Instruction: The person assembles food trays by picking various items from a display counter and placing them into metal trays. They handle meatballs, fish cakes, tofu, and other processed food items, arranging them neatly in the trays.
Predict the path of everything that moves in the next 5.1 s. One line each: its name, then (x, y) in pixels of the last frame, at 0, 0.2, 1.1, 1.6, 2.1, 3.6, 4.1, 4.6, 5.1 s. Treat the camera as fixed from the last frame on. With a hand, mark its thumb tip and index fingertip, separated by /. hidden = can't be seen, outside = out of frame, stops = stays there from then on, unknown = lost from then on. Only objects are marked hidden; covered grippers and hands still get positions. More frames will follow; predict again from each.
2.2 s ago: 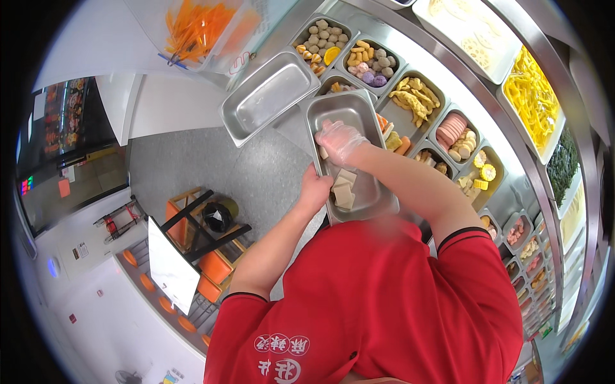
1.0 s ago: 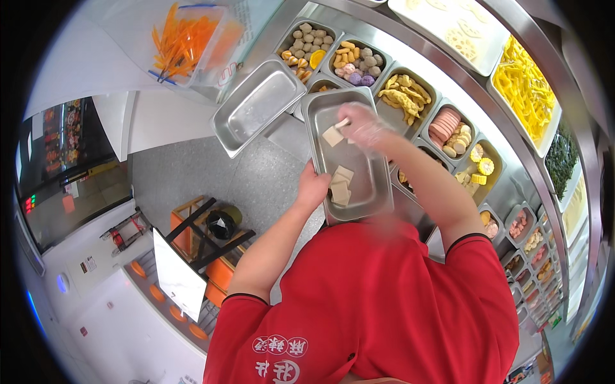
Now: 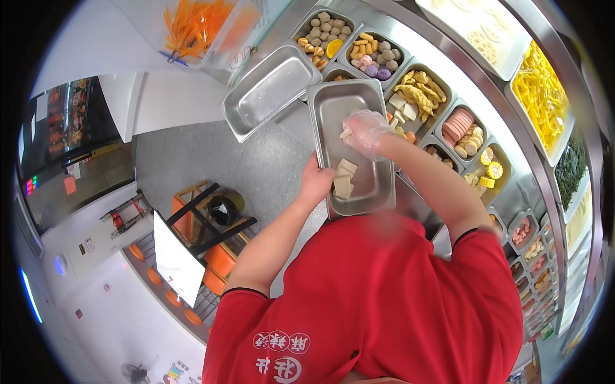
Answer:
long steel tray: (352, 147) (344, 139) (333, 128) (335, 134) (296, 134) (197, 104) (252, 93) (267, 119) (312, 149)
long steel tray: (271, 92) (271, 92) (271, 92) (271, 92) (271, 92) (271, 92) (271, 92) (259, 135) (307, 174)
square tofu slice: (346, 134) (339, 164) (384, 118) (403, 99) (403, 99) (403, 99) (403, 99) (403, 99) hidden
pile of tofu slices: (344, 179) (339, 181) (400, 103) stops
left hand: (330, 169)/(330, 151) (328, 163)/(324, 144) (315, 157)/(308, 136) (314, 170)/(309, 150) (278, 166)/(273, 153) (219, 105)/(220, 99) (251, 81)/(251, 74) (259, 107)/(259, 103) (307, 127)/(310, 127)
right hand: (353, 141)/(351, 135) (345, 177)/(346, 170) (400, 118)/(393, 110) (409, 126)/(405, 121) (412, 127)/(403, 114) (427, 115)/(430, 115) (405, 224)/(412, 221) (388, 248)/(396, 244) (375, 305)/(382, 302)

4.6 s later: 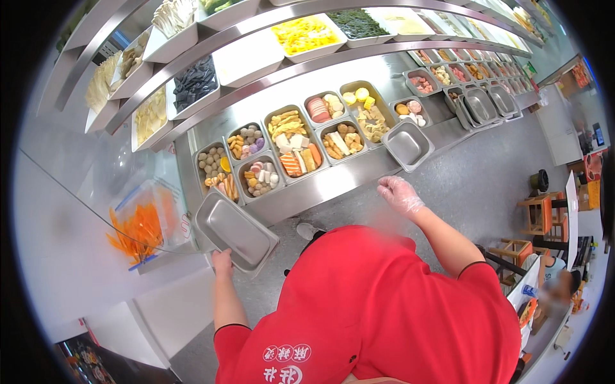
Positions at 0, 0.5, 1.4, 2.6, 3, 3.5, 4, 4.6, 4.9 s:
long steel tray: (235, 230) (273, 211) (282, 197) stops
long steel tray: (237, 233) (268, 213) hidden hidden hidden hidden hidden hidden hidden
square steel tray: (407, 145) (407, 145) (406, 147) (463, 69) (510, 83) (470, 97) (406, 121) (406, 112) (402, 109)
handful of pink cut sausages: hidden hidden hidden hidden hidden hidden (427, 82) (419, 91) (416, 89)
left hand: (229, 248)/(226, 246) (266, 221)/(269, 222) (394, 123)/(386, 120) (460, 77)/(457, 77) (493, 87)/(502, 76) (462, 110)/(463, 108) (404, 127)/(405, 126) (405, 114)/(408, 117) (401, 114)/(404, 115)
right hand: (381, 190)/(383, 184) (449, 233)/(449, 227) (484, 177)/(483, 179) (485, 94)/(482, 89) (522, 100)/(509, 94) (507, 89)/(499, 90) (434, 80)/(429, 74) (426, 102)/(417, 94) (426, 99)/(414, 92)

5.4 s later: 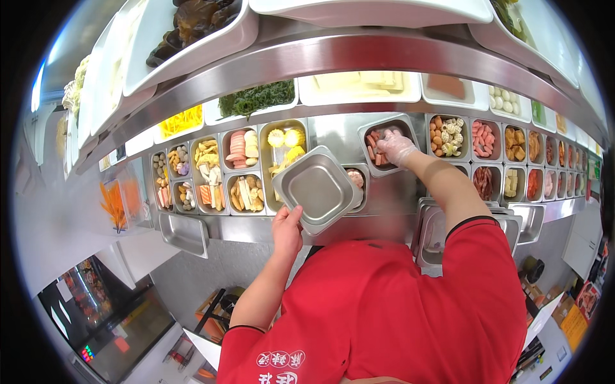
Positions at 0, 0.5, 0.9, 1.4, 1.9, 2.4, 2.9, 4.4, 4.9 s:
square steel tray: (316, 189) (326, 174) (331, 171) (401, 177) (491, 337) (479, 305) (421, 230) (310, 192) (307, 183)
handful of pink cut sausages: (384, 140) (383, 142) (349, 185) (418, 226) (412, 252) (406, 273) (434, 269) (322, 196) (322, 196)
left hand: (298, 206)/(299, 208) (314, 190)/(311, 198) (321, 193)/(316, 205) (368, 218)/(359, 218) (432, 316)/(491, 332) (449, 296)/(441, 293) (394, 232)/(377, 233) (301, 213)/(299, 224) (299, 205)/(297, 216)
right hand: (389, 155)/(383, 148) (383, 147)/(378, 143) (351, 195)/(347, 191) (410, 226)/(412, 213) (402, 269)/(407, 262) (399, 276)/(408, 269) (423, 267)/(428, 262) (401, 166)/(394, 151) (407, 166)/(392, 154)

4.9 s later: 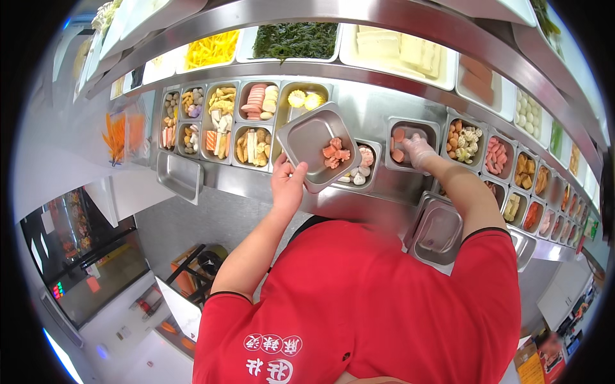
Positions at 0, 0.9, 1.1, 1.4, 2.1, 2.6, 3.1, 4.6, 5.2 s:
square steel tray: (319, 147) (334, 149) (331, 154) (323, 157) (313, 158) (321, 154) (328, 152) (331, 150) (334, 149)
few pink cut sausages: (405, 145) (333, 159) (332, 165) (337, 141) stops
bunch of pink sausage slices: (398, 156) (398, 156) (398, 156) (398, 156) (400, 155) (384, 143) (354, 155) (353, 148) (353, 148)
left hand: (305, 166)/(301, 177) (318, 168)/(312, 180) (315, 174)/(309, 184) (309, 177)/(301, 187) (301, 179)/(296, 189) (308, 173)/(302, 184) (313, 169)/(310, 179) (316, 168)/(310, 178) (319, 167)/(314, 177)
right hand: (418, 159)/(406, 145) (342, 174)/(331, 164) (346, 179)/(333, 169) (399, 147)/(403, 141) (401, 160)/(400, 155) (384, 150)/(383, 145) (361, 169)/(361, 165) (407, 145)/(410, 142) (392, 138)/(393, 133)

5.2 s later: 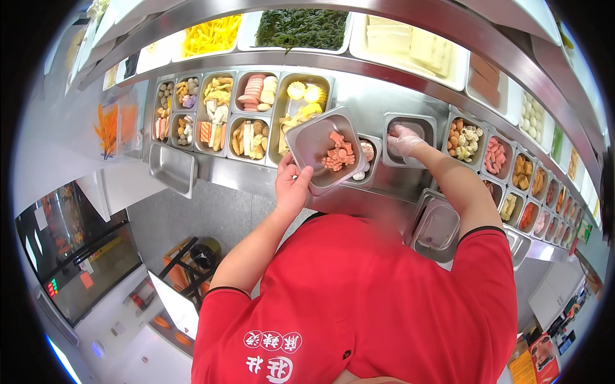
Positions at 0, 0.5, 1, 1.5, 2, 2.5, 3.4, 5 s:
long steel tray: (173, 169) (173, 169) (173, 169) (173, 169) (173, 169) (221, 115) (506, 261) (511, 260)
long steel tray: hidden hidden hidden hidden hidden (228, 109) (492, 207) (507, 253)
square steel tray: (326, 150) (325, 147) (352, 137) (393, 91) (343, 124) (295, 203) (273, 172) (330, 315)
pink sausage slices: (394, 132) (397, 132) (344, 156) (321, 177) (300, 197) (281, 215) stops
left hand: (309, 169)/(304, 179) (309, 166)/(304, 178) (332, 157)/(329, 164) (380, 109)/(377, 114) (336, 146)/(336, 147) (304, 221)/(308, 226) (259, 199)/(261, 198) (322, 338)/(325, 336)
right hand: (387, 137)/(388, 132) (398, 137)/(399, 131) (340, 160)/(341, 152) (387, 117)/(382, 108) (359, 116)/(356, 105) (255, 112)/(263, 116) (501, 265)/(501, 258) (528, 268)/(532, 265)

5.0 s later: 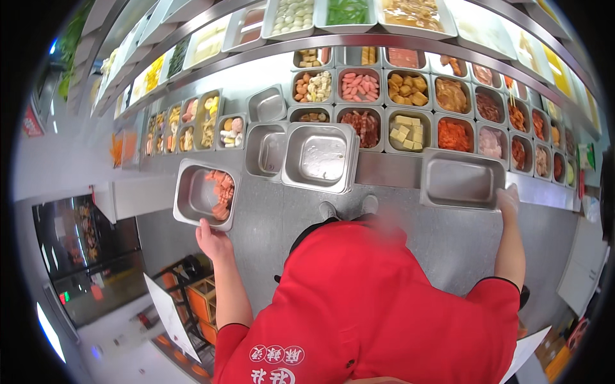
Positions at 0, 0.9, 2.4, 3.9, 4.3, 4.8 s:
long steel tray: (463, 180) (491, 169) stops
square steel tray: (206, 194) (208, 190) (269, 170) (270, 142) (272, 141) (276, 121)
stack of square steel trays: (320, 156) (325, 151) (366, 148) stops
square steel tray: (266, 150) (266, 150) (426, 164) (381, 110) stops
left hand: (201, 219)/(205, 221) (203, 216)/(207, 215) (260, 189)/(262, 189) (262, 159)/(261, 162) (262, 157)/(261, 161) (264, 137)/(259, 143)
right hand: (501, 192)/(509, 189) (356, 171)/(355, 165) (450, 176)/(443, 169) (335, 86)/(337, 83) (336, 83)/(337, 83) (365, 117)/(372, 108)

